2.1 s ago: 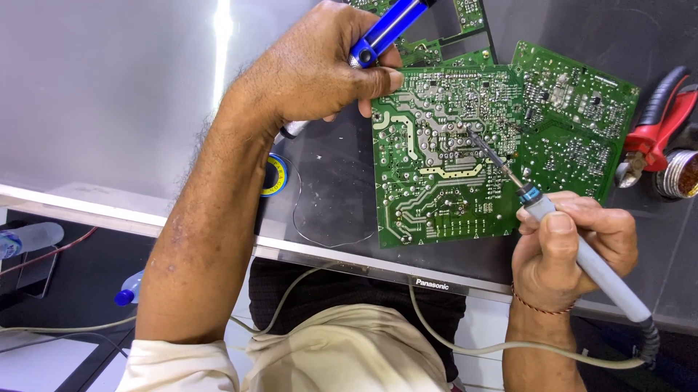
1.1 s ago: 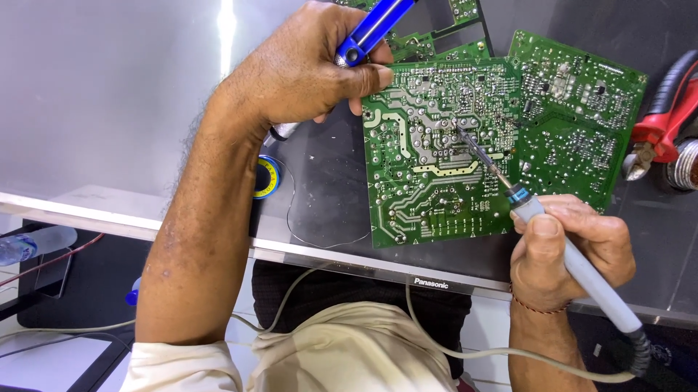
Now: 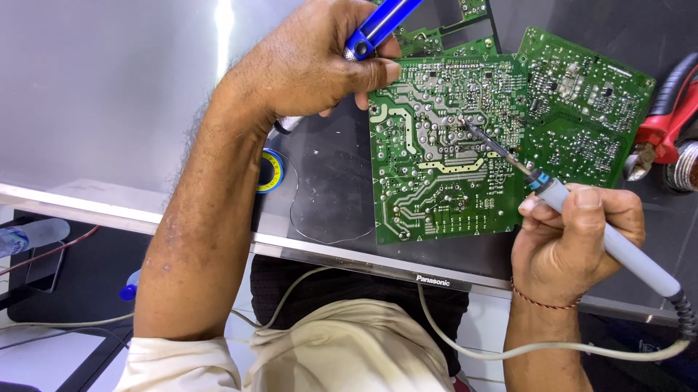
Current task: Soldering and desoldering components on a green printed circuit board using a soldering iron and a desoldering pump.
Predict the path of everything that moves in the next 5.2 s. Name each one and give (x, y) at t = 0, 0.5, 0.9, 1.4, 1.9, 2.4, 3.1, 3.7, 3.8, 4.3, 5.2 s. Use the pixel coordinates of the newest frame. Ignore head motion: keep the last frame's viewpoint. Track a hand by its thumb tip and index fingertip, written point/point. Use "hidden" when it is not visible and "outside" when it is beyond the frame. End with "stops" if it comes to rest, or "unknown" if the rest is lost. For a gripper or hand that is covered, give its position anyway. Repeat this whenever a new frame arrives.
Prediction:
grey soldering iron: (585, 220) (579, 221) (581, 221) (578, 225) (587, 219) (592, 199) (606, 192) (595, 208) (591, 213) (576, 229) outside
right hand: (585, 194)/(580, 207) (578, 196)/(578, 209) (584, 195)/(577, 210) (575, 198)/(579, 209) (590, 192)/(580, 206) (595, 174)/(590, 201) (610, 155)/(592, 183) (596, 181)/(595, 197) (594, 189)/(594, 202) (568, 202)/(576, 205) outside

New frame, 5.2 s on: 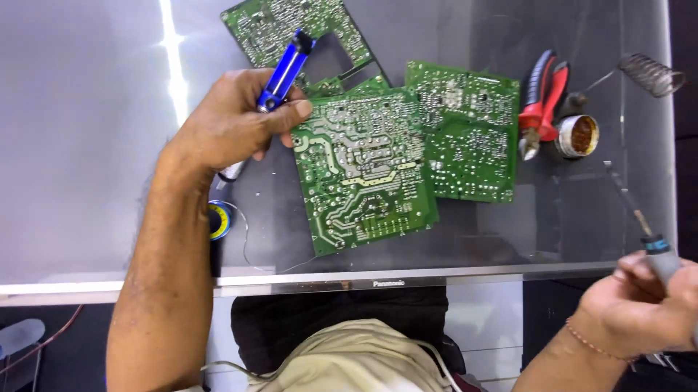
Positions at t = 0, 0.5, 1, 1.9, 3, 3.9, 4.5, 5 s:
grey soldering iron: (658, 255) (657, 203) (649, 195) (531, 187) (504, 167) (501, 167) (495, 186) (488, 193)
right hand: (679, 274)/(660, 281) (665, 180)/(662, 189) (649, 168)/(647, 182) (519, 173)/(518, 163) (492, 156)/(499, 151) (488, 155)/(493, 149) (475, 173)/(483, 165) (468, 181)/(476, 173)

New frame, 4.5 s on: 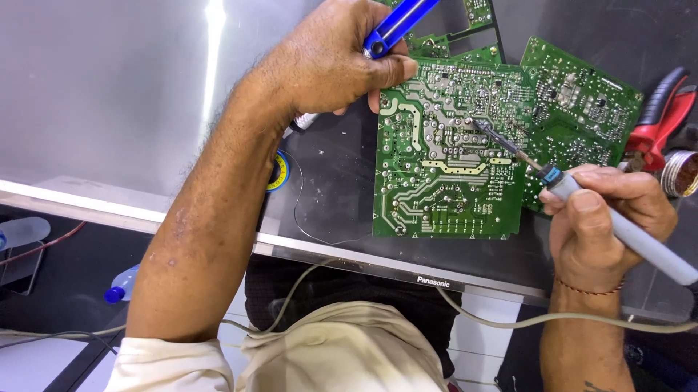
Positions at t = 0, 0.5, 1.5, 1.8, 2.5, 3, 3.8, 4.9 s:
grey soldering iron: (598, 211) (588, 217) (587, 217) (590, 216) (592, 214) (594, 214) (592, 207) (591, 227)
right hand: (581, 191)/(586, 183) (570, 197)/(575, 190) (571, 197)/(575, 191) (574, 198)/(579, 191) (577, 198)/(579, 189) (583, 196)/(582, 189) (584, 186)/(584, 187) (580, 204)/(581, 201)

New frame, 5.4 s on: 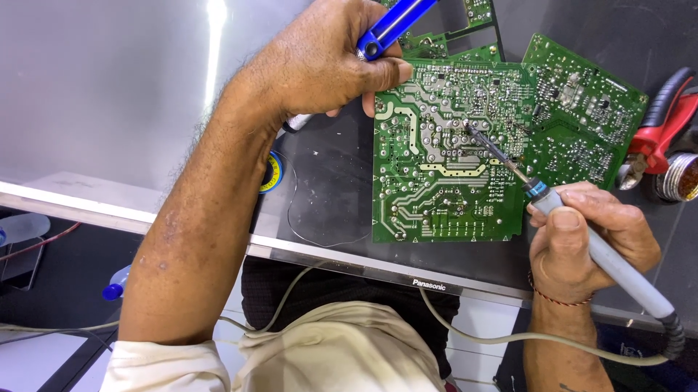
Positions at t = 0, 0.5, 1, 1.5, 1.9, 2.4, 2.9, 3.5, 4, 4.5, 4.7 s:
grey soldering iron: (578, 232) (584, 226) (587, 224) (580, 233) (572, 238) (573, 240) (577, 238) (574, 238) (550, 253) (528, 262) (520, 263)
right hand: (562, 210)/(570, 206) (571, 202)/(575, 197) (577, 202)/(578, 195) (566, 213)/(574, 209) (557, 219)/(569, 212) (559, 221)/(571, 213) (562, 217)/(572, 211) (563, 218)/(570, 212) (528, 232)/(548, 222) (508, 237)/(529, 228) (500, 238)/(519, 231)

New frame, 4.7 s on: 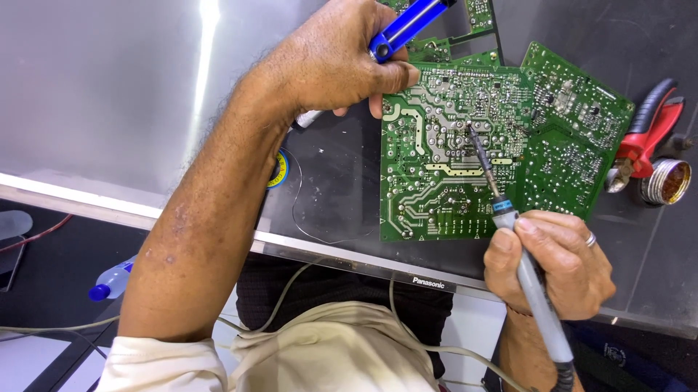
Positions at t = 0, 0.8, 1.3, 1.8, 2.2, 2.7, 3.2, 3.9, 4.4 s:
grey soldering iron: (521, 259) (510, 262) (518, 262) (566, 240) (569, 239) (571, 239) (572, 237) (553, 245) (563, 242)
right hand: (503, 235)/(520, 228) (493, 237)/(509, 233) (502, 237)/(519, 230) (558, 213)/(562, 216) (564, 210)/(567, 218) (567, 212)/(572, 224) (565, 210)/(566, 214) (540, 221)/(552, 219) (552, 214)/(560, 215)

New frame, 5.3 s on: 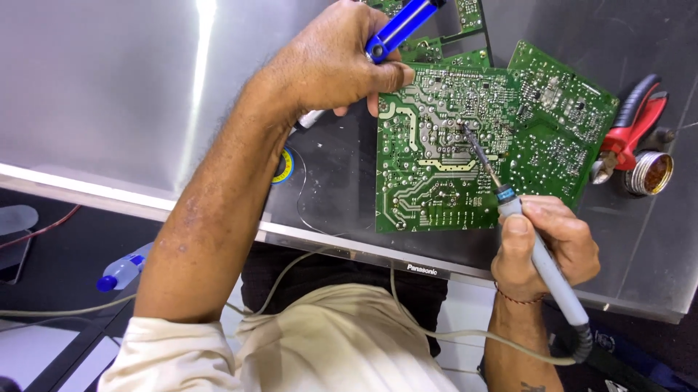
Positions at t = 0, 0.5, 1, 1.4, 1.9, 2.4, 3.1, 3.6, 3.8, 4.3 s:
blue desoldering pump: (377, 49) (377, 44) (378, 48) (378, 49) (371, 7) outside outside outside outside outside
green circuit board with wide pale traces: (445, 148) (453, 145) (458, 142) stops
left hand: (412, 76)/(389, 71) (413, 76)/(393, 74) (420, 77)/(394, 68) (417, 76)/(397, 62) (421, 7)/(389, 14) outside outside outside outside outside

